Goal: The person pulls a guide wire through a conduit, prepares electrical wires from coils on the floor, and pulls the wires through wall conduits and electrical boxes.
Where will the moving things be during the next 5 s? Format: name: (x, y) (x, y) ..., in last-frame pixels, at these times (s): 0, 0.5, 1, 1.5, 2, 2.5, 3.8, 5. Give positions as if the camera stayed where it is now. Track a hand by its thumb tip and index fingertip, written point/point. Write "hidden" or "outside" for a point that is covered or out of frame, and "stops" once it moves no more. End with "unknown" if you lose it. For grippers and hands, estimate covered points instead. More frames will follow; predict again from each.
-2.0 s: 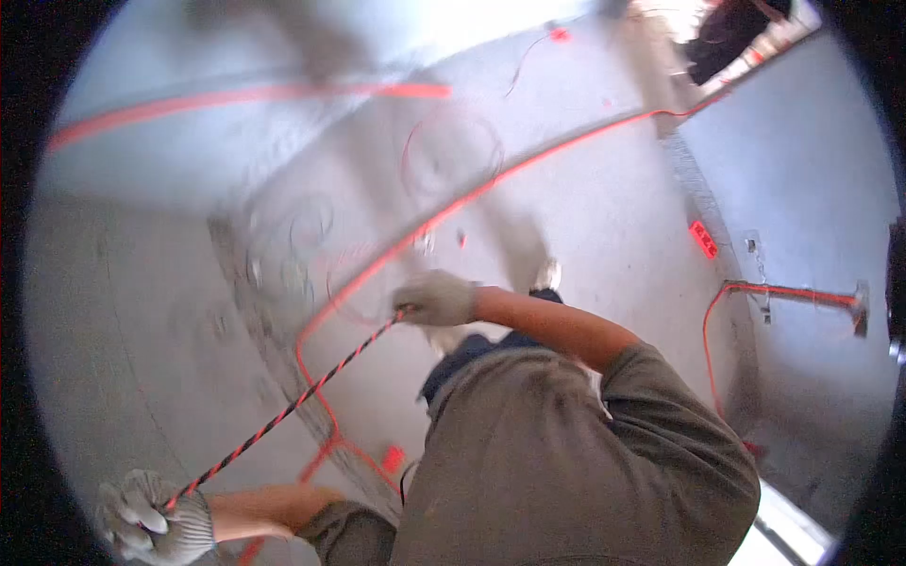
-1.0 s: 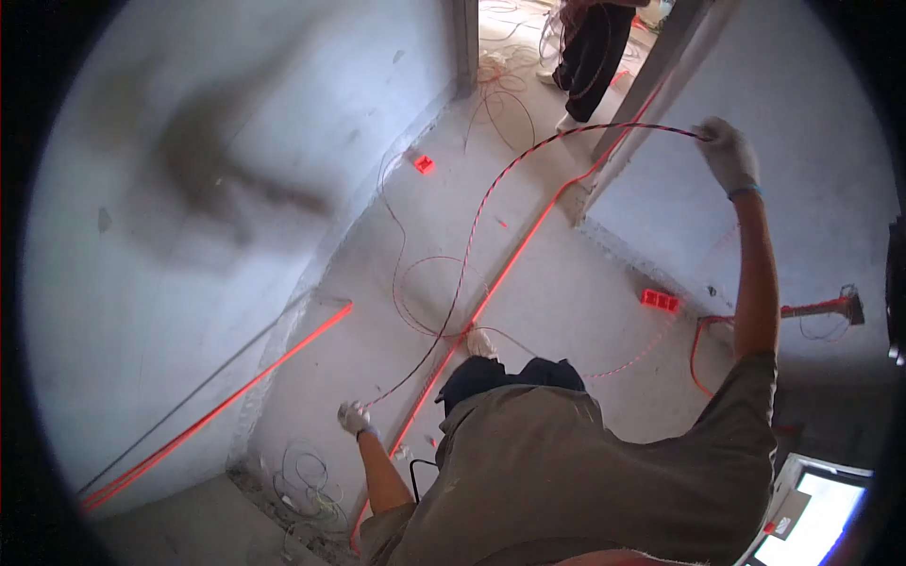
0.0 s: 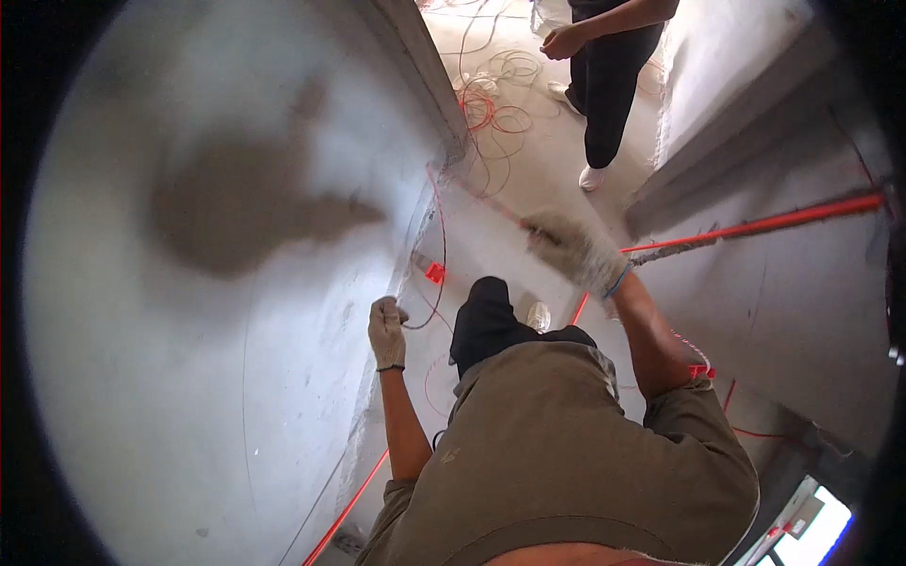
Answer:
red and black twisted guide wire: (450, 177) (549, 13) outside outside outside (302, 6) (232, 82) (292, 109)
left hand: (390, 301)/(395, 299) (461, 42)/(467, 30) outside outside outside outside (243, 36)/(243, 38) (249, 106)/(252, 108)
right hand: (543, 243)/(533, 224) (587, 43)/(583, 45) outside outside outside outside (236, 38)/(236, 43) (262, 92)/(264, 94)

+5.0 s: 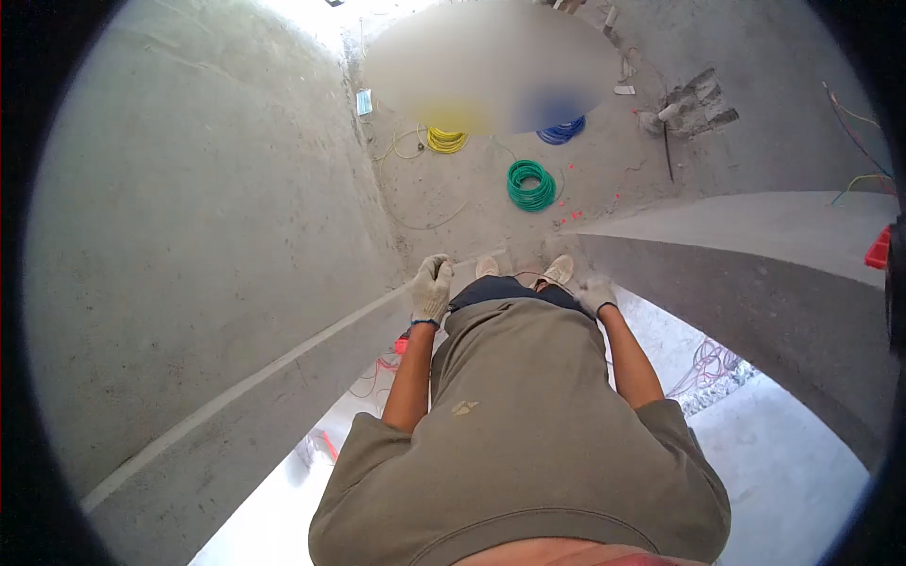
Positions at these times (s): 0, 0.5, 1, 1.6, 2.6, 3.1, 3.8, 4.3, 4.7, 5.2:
red and black twisted guide wire: (531, 273) (542, 233) (517, 228) (494, 209) (497, 164) stops
coil of yellow-green wire: (447, 136) (447, 136) (447, 136) (447, 136) (470, 74) (468, 63) (470, 87) (471, 100) (472, 108) (470, 122)
left hand: (447, 263)/(448, 260) (518, 190)/(515, 188) (483, 71)/(484, 74) (448, 65)/(437, 65) (467, 22)/(471, 29) (435, 11)/(434, 5) unknown
right hand: (579, 291)/(584, 286) (583, 271)/(587, 271) (552, 246)/(558, 254) (527, 258)/(530, 268) (519, 147)/(534, 151) outside unknown

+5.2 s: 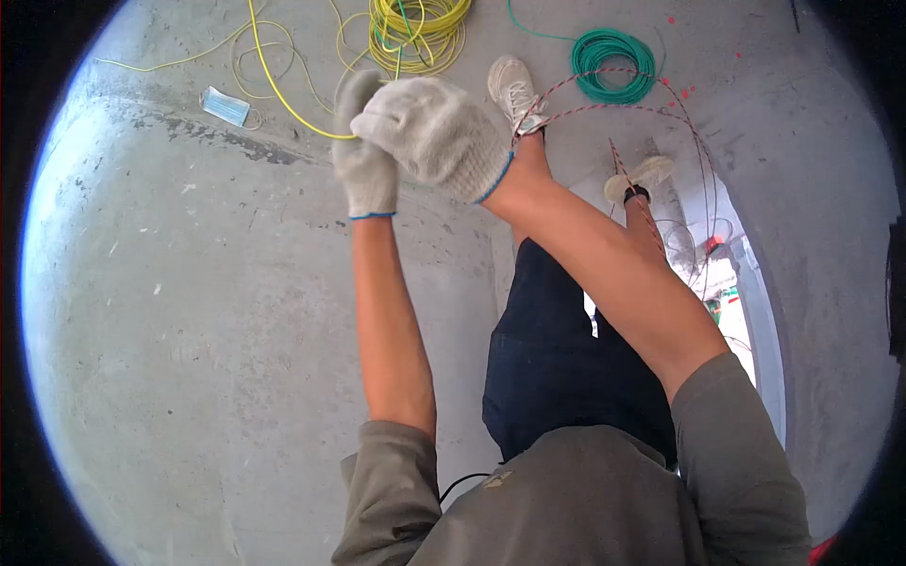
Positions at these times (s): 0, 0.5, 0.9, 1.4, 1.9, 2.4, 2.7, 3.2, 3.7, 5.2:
left hand: (378, 105)/(363, 77) (372, 63)/(379, 54) (346, 38)/(352, 32) (364, 8)/(377, 7) (462, 47)/(453, 37) (410, 59)/(407, 58) (408, 73)/(409, 71) (459, 64)/(450, 59) (457, 67)/(452, 61) (406, 57)/(402, 59)
right hand: (390, 135)/(365, 125) (432, 30)/(437, 25) (410, 31)/(411, 37) (441, 35)/(434, 34) (469, 49)/(465, 54) (471, 49)/(467, 47) (476, 59)/(468, 51) (460, 50)/(449, 44) (463, 42)/(452, 30) (489, 18)/(482, 15)

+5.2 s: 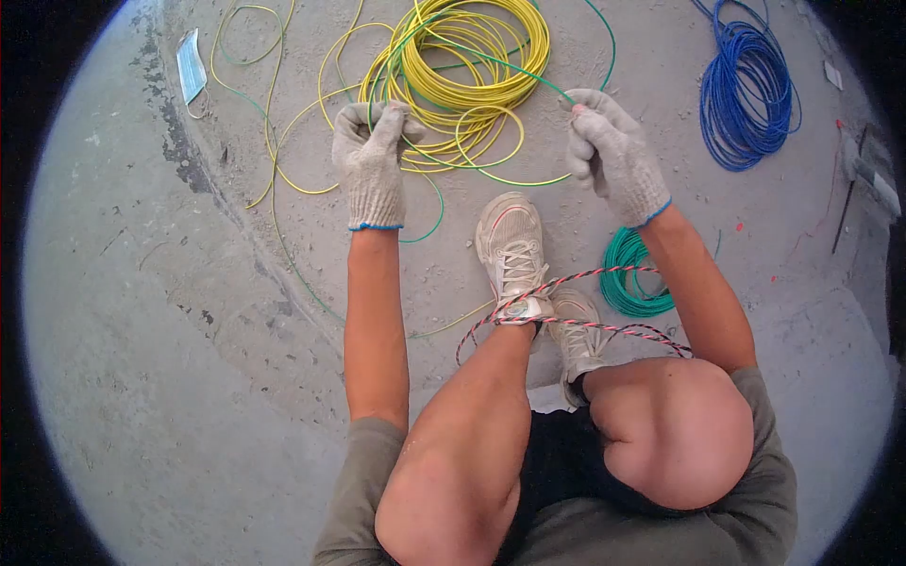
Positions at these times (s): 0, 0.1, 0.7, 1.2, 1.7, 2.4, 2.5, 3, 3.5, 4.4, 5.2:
coil of yellow-green wire: (460, 71) (460, 72) (453, 68) (451, 71) (450, 69) (452, 68) (450, 69) (434, 53) (424, 66) (449, 57) (428, 67)
left hand: (397, 108)/(389, 109) (394, 106)/(383, 107) (400, 110)/(392, 116) (396, 104)/(386, 94) (523, 63)/(510, 47) (521, 32)/(536, 33) (502, 13)/(527, 20) (506, 50)/(506, 60) (516, 130)/(503, 132) (409, 63)/(371, 47) (377, 58)/(363, 62)
right hand: (579, 115)/(566, 105) (589, 108)/(574, 96) (652, 152)/(634, 137) (694, 252)/(674, 201) (708, 257)/(691, 215) (651, 265)/(631, 229) (649, 249)/(625, 213) (598, 157)/(550, 128) (483, 23)/outside (500, 18)/outside (454, 25)/(484, 17)

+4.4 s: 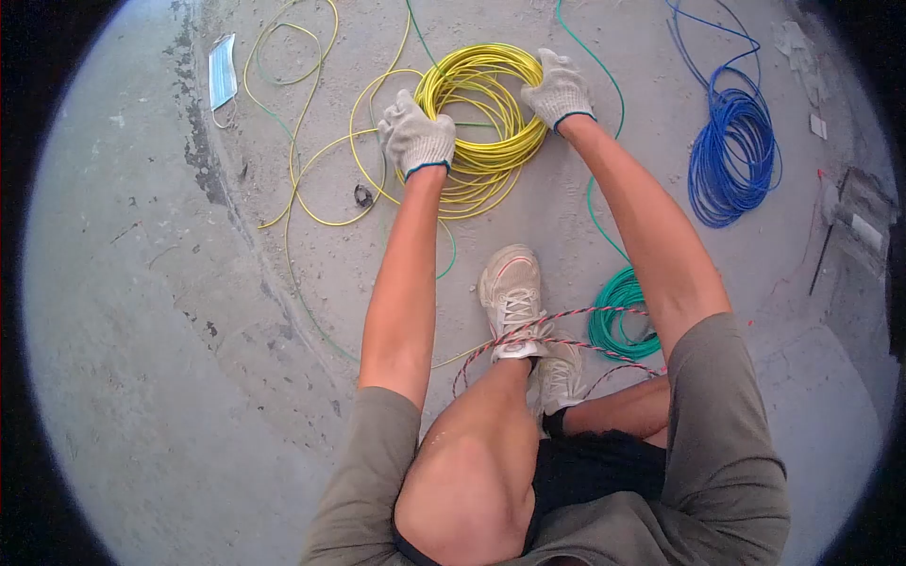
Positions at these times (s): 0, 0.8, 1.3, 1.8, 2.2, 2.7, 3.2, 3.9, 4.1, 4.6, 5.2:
coil of yellow-green wire: (478, 116) (461, 124) (454, 151) (418, 191) (417, 200) (421, 195) (433, 203) (441, 180) (432, 174) (431, 173) (424, 179)
left hand: (443, 117)/(410, 95) (416, 108)/(401, 108) (423, 151)/(416, 147) (383, 195)/(372, 194) (374, 207)/(368, 199) (374, 197)/(368, 184) (371, 197)/(382, 190) (400, 174)/(389, 164) (392, 171)/(370, 156) (377, 168)/(354, 155) (343, 158)/(327, 140)
right hand: (527, 85)/(541, 58) (490, 89)/(514, 83) (487, 124)/(503, 97) (464, 172)/(458, 149) (495, 130)/(452, 149) (497, 130)/(459, 159) (487, 141)/(464, 159) (473, 140)/(477, 122) (461, 132)/(468, 111) (480, 133)/(490, 102) (474, 161)/(479, 136)

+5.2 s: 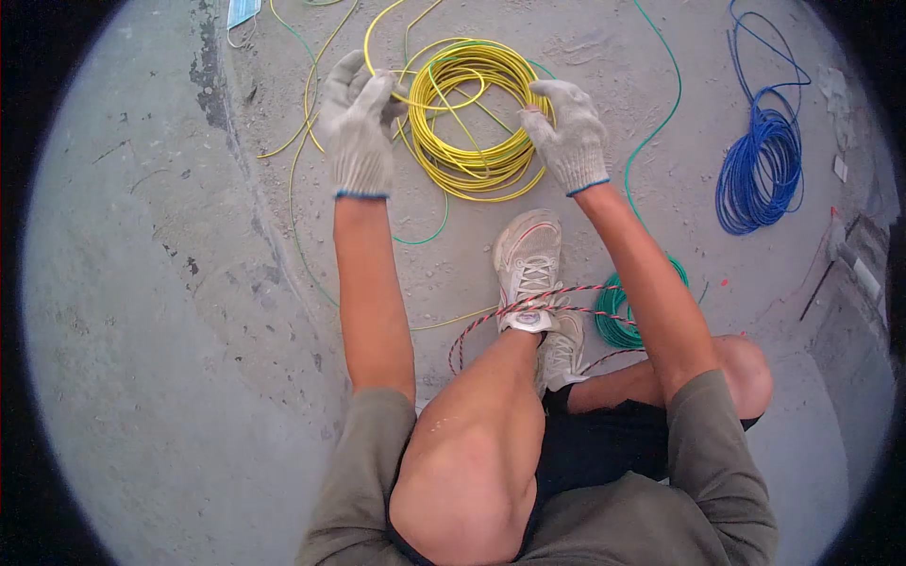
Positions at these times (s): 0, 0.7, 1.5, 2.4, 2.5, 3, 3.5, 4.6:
coil of yellow-green wire: (477, 116) (531, 178) hidden hidden hidden hidden hidden hidden
left hand: (388, 75)/(369, 56) (224, 510)/(194, 428) unknown
right hand: (528, 111)/(538, 87) (552, 119)/(561, 99) unknown

